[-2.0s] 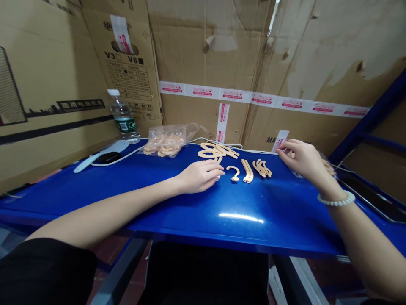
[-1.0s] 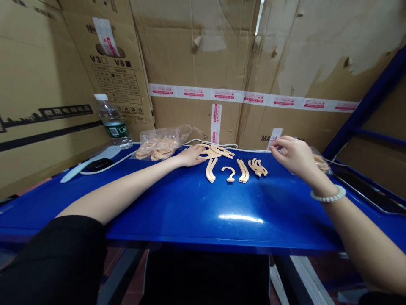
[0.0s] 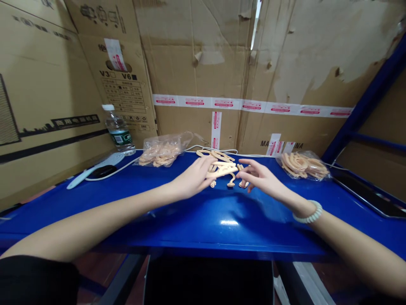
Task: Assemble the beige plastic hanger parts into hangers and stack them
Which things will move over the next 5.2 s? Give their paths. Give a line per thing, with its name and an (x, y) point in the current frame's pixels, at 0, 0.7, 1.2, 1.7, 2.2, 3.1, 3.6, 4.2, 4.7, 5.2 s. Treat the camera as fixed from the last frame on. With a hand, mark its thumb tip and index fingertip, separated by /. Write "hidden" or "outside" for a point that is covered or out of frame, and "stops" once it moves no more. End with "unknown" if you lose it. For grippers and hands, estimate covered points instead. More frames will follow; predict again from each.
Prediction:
beige folding hanger: (221, 169) (222, 191) (222, 188) (221, 186) (217, 183) (207, 209) (205, 217) (201, 204) (204, 201) (209, 199)
beige hanger end clip: hidden hidden hidden hidden hidden (244, 184) (247, 198) (256, 159) (260, 168) (257, 171)
left hand: (215, 177)/(220, 162) (220, 187)/(220, 184) (216, 184)/(219, 175) (216, 181)/(214, 183) (211, 174)/(208, 180) (226, 201)/(224, 200) (221, 200)/(220, 210) (223, 191)/(222, 199) (220, 185)/(221, 186) (218, 185)/(223, 180)
right hand: (239, 173)/(237, 163) (229, 187)/(231, 191) (231, 187)/(235, 191) (235, 179)/(239, 187) (241, 169)/(246, 175) (227, 194)/(226, 194) (232, 200)/(226, 203) (249, 166)/(245, 166) (263, 171)/(258, 163) (237, 188)/(226, 179)

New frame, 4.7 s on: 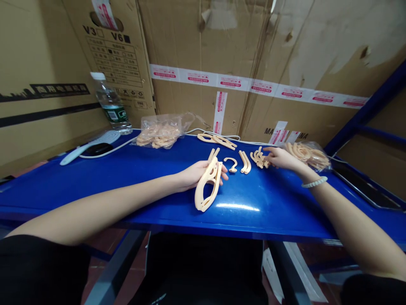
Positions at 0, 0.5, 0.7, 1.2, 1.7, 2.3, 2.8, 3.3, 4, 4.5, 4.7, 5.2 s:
beige folding hanger: (208, 185) (213, 183) (213, 181) (217, 178) (216, 175) (214, 170) (213, 172) (212, 171) (219, 167) (219, 167) (218, 171) (215, 181)
curved beige hanger arm: hidden hidden hidden hidden (245, 166) (247, 164) (239, 153) (242, 164) hidden hidden hidden (248, 161)
beige hanger end clip: hidden hidden hidden hidden hidden hidden hidden hidden hidden hidden (240, 163) (236, 181)
left hand: (224, 170)/(225, 171) (222, 170)/(226, 165) (220, 165)/(225, 162) (225, 168)/(220, 177) (222, 163)/(217, 174) (217, 157)/(214, 167) (216, 161)/(214, 171) (213, 159)/(213, 169) (223, 172)/(225, 166) (221, 171)/(221, 168) (218, 170)/(224, 166) (221, 180)/(215, 185)
right hand: (266, 159)/(261, 151) (242, 174)/(231, 165) (226, 201)/(217, 202) (228, 190)/(225, 192) (231, 182)/(232, 186) (236, 176)/(235, 183) (247, 162)/(241, 163) (240, 169)/(237, 167) (235, 183)/(229, 168) (241, 165)/(243, 161) (238, 164)/(238, 161) (228, 181)/(230, 192)

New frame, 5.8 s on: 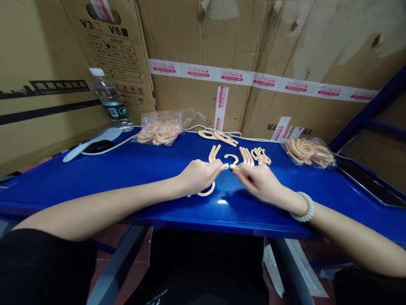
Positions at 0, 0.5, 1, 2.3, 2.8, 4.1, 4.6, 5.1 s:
beige folding hanger: (208, 182) (211, 183) (216, 175) (206, 168) (207, 155) (209, 152) stops
beige hanger end clip: (235, 169) (258, 154) (261, 154) (261, 154) (261, 154) (261, 154) (261, 154) hidden
beige hanger hook: hidden hidden hidden (228, 186) (237, 153) (232, 154) stops
left hand: (223, 168)/(216, 172) (216, 161)/(219, 164) (216, 157)/(215, 157) (228, 187)/(218, 186) (209, 157)/(214, 158) (227, 173)/(236, 170) (259, 223)/(263, 218) (262, 215)/(257, 205)
right hand: (237, 171)/(242, 180) (264, 152)/(255, 155) (236, 185)/(228, 174) (226, 192)/(227, 187) (237, 164)/(233, 163) (223, 196)/(216, 194) (201, 182)/(204, 190) (220, 210)/(212, 204)

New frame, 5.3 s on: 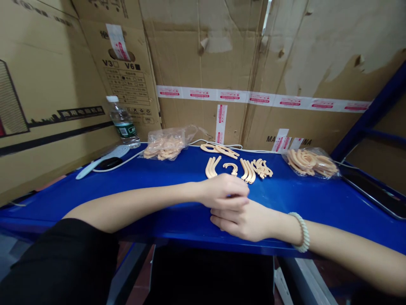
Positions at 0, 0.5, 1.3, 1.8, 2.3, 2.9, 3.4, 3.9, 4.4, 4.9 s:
beige folding hanger: (226, 152) (228, 153) (226, 145) (231, 181) (228, 178) (223, 169) (219, 184) (213, 203) (212, 210) (209, 193)
beige hanger end clip: hidden hidden hidden hidden hidden hidden (255, 171) (251, 181) (255, 199) (270, 153)
left hand: (249, 201)/(235, 203) (225, 156)/(230, 149) (226, 152)/(229, 140) (235, 192)/(238, 173) (225, 175)/(228, 174) (215, 161)/(216, 163) (228, 187)/(221, 187) (231, 191)/(229, 195) (228, 192)/(222, 202) (225, 175)/(227, 183)
right hand: (222, 225)/(211, 222) (224, 221)/(212, 216) (233, 200)/(224, 196) (234, 184)/(240, 193) (239, 180)/(241, 182) (245, 168)/(247, 169) (237, 183)/(238, 179) (234, 189)/(231, 190) (236, 195)/(231, 201) (265, 161)/(263, 155)

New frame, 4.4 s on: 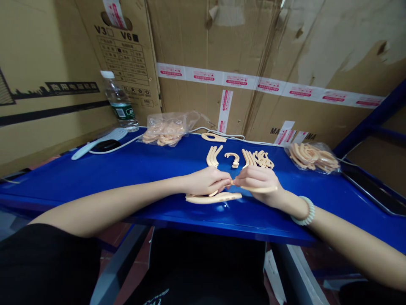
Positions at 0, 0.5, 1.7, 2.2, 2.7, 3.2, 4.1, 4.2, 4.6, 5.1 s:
beige folding hanger: (214, 197) (211, 181) (216, 179) (221, 172) (221, 172) (221, 166) (225, 179) (225, 179) (224, 177) (220, 168)
beige hanger end clip: (259, 189) (275, 145) (264, 154) (266, 157) (266, 157) (266, 157) hidden hidden hidden hidden
curved beige hanger arm: hidden hidden hidden hidden (239, 161) (254, 162) (257, 162) (257, 162) (257, 163) (254, 160)
left hand: (231, 181)/(224, 190) (229, 164)/(230, 172) (228, 161)/(229, 164) (223, 148)/(229, 158) (225, 175)/(228, 166) (228, 158)/(226, 169) (235, 168)/(225, 181) (236, 167)/(225, 180) (234, 165)/(225, 178) (223, 169)/(223, 166)
right hand: (239, 184)/(233, 190) (269, 153)/(267, 147) (258, 159)/(255, 152) (229, 194)/(224, 192) (230, 187)/(225, 188) (240, 176)/(237, 179) (259, 165)/(254, 169) unknown

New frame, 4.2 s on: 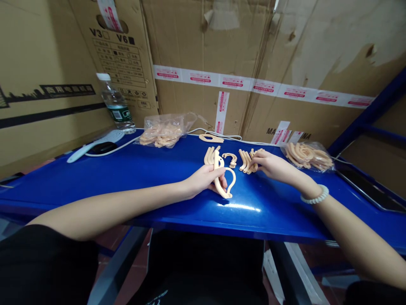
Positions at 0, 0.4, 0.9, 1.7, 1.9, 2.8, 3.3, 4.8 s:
beige folding hanger: (222, 179) (221, 177) (217, 168) (215, 167) (216, 166) (219, 163) (215, 177) (213, 177)
beige hanger end clip: hidden hidden hidden hidden hidden (238, 157) (236, 173) (260, 155)
left hand: (232, 167)/(222, 180) (230, 165)/(222, 178) (220, 169)/(220, 166) (216, 167)/(218, 164) (218, 167)/(220, 164) (221, 161)/(225, 161) (224, 173)/(221, 173) (215, 158)/(218, 161)

